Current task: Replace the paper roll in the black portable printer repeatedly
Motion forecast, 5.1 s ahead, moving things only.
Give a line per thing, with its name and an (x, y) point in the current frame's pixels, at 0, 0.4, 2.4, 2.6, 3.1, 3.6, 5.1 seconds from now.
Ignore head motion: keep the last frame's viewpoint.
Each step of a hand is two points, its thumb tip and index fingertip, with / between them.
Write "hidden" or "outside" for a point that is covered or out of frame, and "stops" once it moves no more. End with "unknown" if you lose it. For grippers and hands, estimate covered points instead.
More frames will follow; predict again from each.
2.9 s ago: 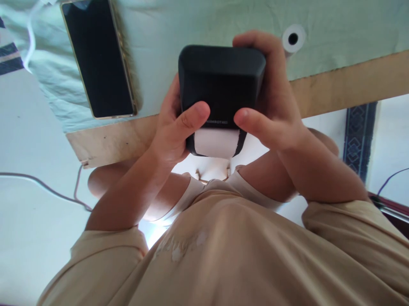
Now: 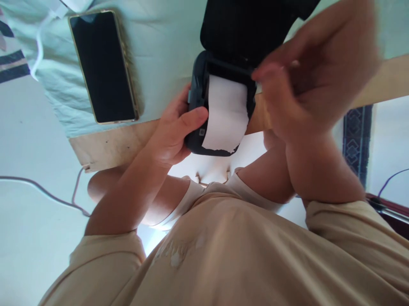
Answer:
black portable printer: (226, 85) (230, 74) (217, 93) (215, 92) (215, 92) (219, 89) (219, 77)
paper roll with wide black core: (227, 102) (224, 107) (320, 29) stops
paper roll with narrow core: (291, 47) (291, 47) (291, 47) (267, 61) (274, 57) hidden (212, 101)
left hand: (211, 104)/(215, 90) (212, 101)/(220, 85) (200, 102)/(208, 89) (199, 100)/(211, 89) (200, 100)/(210, 90) (208, 102)/(211, 88) (200, 97)/(208, 88)
right hand: (263, 64)/(247, 62) (231, 105)/(231, 101) (276, 80)/(298, 2) (260, 83)/(259, 37) (272, 66)/(265, 42) unknown

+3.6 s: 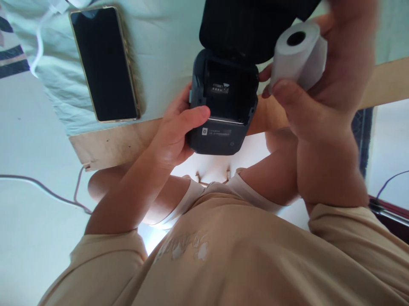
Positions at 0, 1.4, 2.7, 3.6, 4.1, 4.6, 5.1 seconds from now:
black portable printer: (225, 89) (225, 77) (230, 72) (225, 98) (218, 89) stops
paper roll with narrow core: hidden (221, 103) (226, 107) (217, 151) (213, 140) (214, 141) (215, 142)
left hand: (214, 102)/(216, 88) (206, 97)/(213, 88) (215, 121)/(213, 92) (207, 116)/(213, 89) (203, 100)/(215, 83) unknown

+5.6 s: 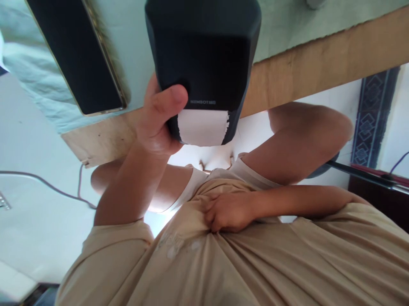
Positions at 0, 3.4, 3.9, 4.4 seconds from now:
paper roll with narrow core: (203, 127) hidden hidden (212, 81)

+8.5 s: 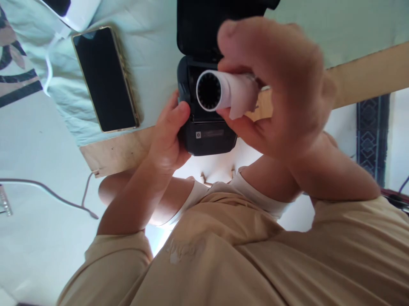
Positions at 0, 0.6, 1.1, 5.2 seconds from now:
black portable printer: (206, 119) (210, 108) (209, 82) (210, 76)
paper roll with wide black core: (227, 92) (213, 89) (209, 107) (211, 102)
left hand: (187, 99)/(201, 98) (189, 101)/(201, 99) (185, 101)/(198, 100) (176, 96)/(204, 96)
right hand: (218, 93)/(184, 41) (226, 91)/(220, 97) (214, 132)/(212, 134) (248, 79)/(233, 98)

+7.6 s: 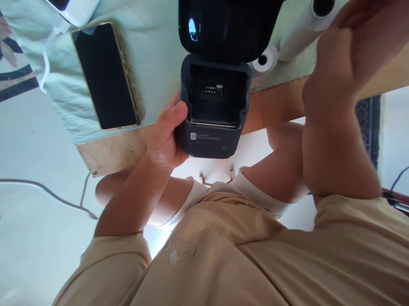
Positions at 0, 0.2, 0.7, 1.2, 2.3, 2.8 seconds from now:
left hand: (184, 95)/(200, 92) (182, 96)/(199, 97) (181, 96)/(201, 88) (183, 98)/(197, 83) (182, 97)/(202, 92) (185, 95)/(208, 91)
right hand: (342, 40)/outside (276, 77)/(258, 34) (245, 88)/(243, 55) (245, 86)/(247, 68) (259, 70)/(252, 40) (272, 66)/(263, 15)

